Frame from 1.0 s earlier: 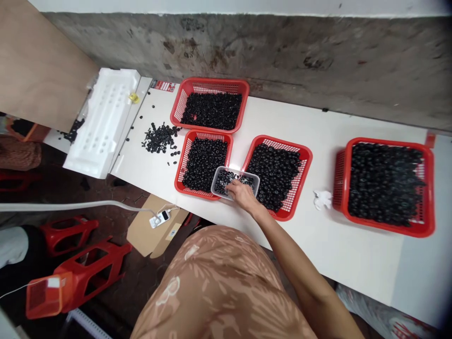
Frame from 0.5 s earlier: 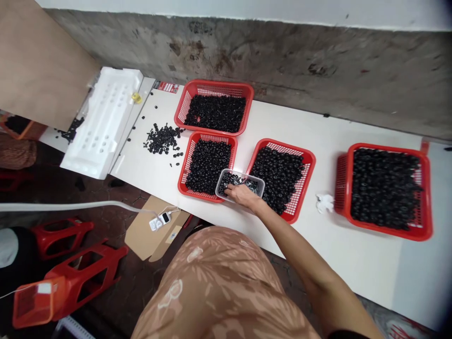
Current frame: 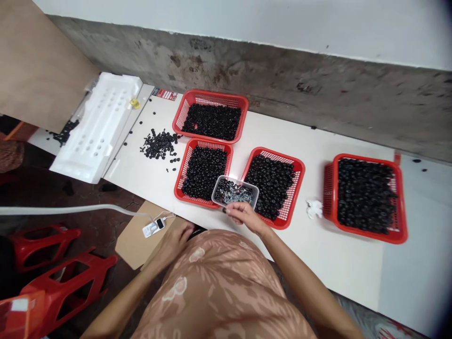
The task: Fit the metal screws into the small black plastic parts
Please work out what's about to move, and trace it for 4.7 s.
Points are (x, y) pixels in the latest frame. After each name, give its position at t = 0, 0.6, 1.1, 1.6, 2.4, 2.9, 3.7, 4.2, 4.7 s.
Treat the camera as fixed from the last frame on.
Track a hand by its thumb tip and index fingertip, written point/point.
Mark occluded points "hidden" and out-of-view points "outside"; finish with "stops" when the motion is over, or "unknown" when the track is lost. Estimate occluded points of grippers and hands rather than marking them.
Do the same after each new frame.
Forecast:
right hand: (227, 210)/(226, 212) (242, 212)/(236, 213) (246, 189)/(245, 187) (241, 185)/(245, 188) (237, 187)/(239, 187) (233, 196)/(230, 192) (242, 196)/(237, 194) (233, 207)/(228, 197) (242, 188)/(240, 187)

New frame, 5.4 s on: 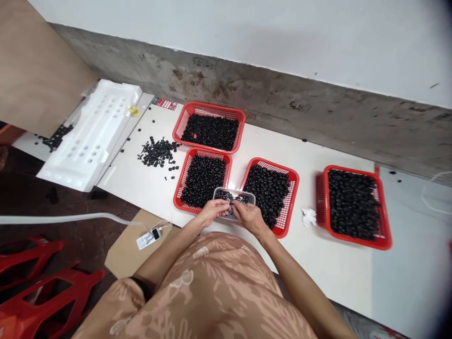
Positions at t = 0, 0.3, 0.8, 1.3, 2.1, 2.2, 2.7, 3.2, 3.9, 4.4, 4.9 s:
left hand: (231, 206)/(231, 205) (233, 207)/(233, 205) (230, 211)/(232, 203) (232, 209)/(232, 200) (232, 204)/(233, 208) (232, 205)/(233, 207) (231, 209)/(233, 213) (233, 212)/(233, 218) (235, 212)/(237, 211) stops

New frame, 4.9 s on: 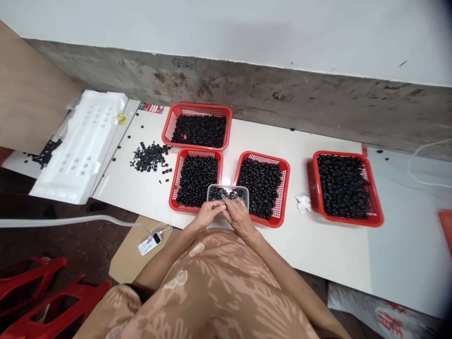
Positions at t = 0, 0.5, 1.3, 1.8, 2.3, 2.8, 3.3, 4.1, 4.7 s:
left hand: (226, 207)/(229, 208) (225, 211)/(226, 208) (212, 204)/(213, 200) (211, 206)/(213, 202) (216, 203)/(216, 198) (220, 199)/(223, 198) (219, 204)/(222, 204) (222, 208)/(223, 209) (222, 209)/(223, 209)
right hand: (222, 209)/(221, 200) (232, 208)/(231, 200) (223, 195)/(222, 193) (228, 200)/(227, 196) (225, 197)/(224, 197) (225, 198)/(223, 203) (224, 205)/(221, 206) (225, 208)/(223, 209) (226, 209)/(226, 209)

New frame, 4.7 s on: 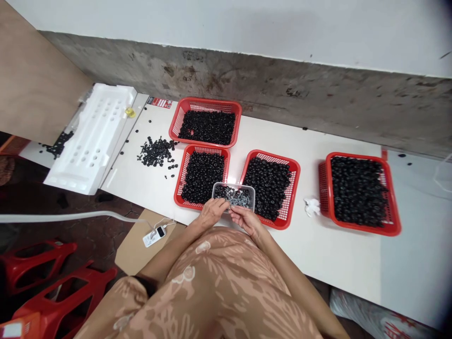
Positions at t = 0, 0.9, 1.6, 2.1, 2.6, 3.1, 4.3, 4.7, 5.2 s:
left hand: (227, 208)/(228, 207) (228, 204)/(227, 211) (227, 208)/(227, 213) (229, 207)/(226, 212) (230, 209)/(226, 214) (230, 209)/(232, 203) (235, 196)/(234, 201) (239, 192)/(239, 193) (238, 193)/(239, 194)
right hand: (231, 207)/(231, 208) (232, 205)/(231, 203) (233, 202)/(230, 203) (232, 204)/(231, 204) (232, 205)/(231, 206) (233, 204)/(233, 207) (240, 203)/(238, 204) (251, 212)/(249, 213) (248, 212)/(246, 212)

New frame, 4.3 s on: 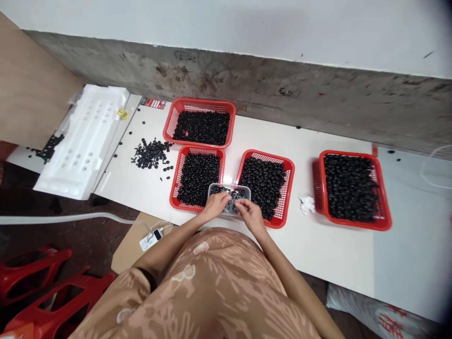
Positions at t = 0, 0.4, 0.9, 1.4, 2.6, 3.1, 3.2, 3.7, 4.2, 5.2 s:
left hand: (230, 196)/(230, 202) (235, 192)/(235, 193) (233, 194)/(235, 194) (207, 188)/(209, 188) (227, 205)/(227, 201) (222, 202)/(226, 196) (221, 203)/(226, 196) (218, 208)/(226, 200) (212, 202)/(215, 196) (216, 202)/(219, 200)
right hand: (235, 204)/(234, 204) (247, 213)/(245, 214) (244, 212)/(242, 213) (245, 213)/(243, 214) (237, 205)/(234, 205) (232, 202)/(228, 201) (230, 202)/(227, 200) (226, 207)/(223, 204) (230, 205)/(227, 193) (226, 198)/(226, 195)

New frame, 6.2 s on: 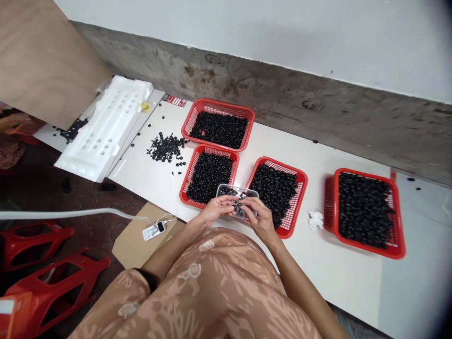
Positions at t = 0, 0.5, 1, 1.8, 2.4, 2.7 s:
left hand: (236, 209)/(239, 200) (236, 208)/(237, 200) (239, 207)/(240, 207) (239, 205)/(241, 208) (241, 207)/(243, 210) (242, 208)/(242, 213)
right hand: (244, 206)/(239, 203) (240, 211)/(237, 202) stops

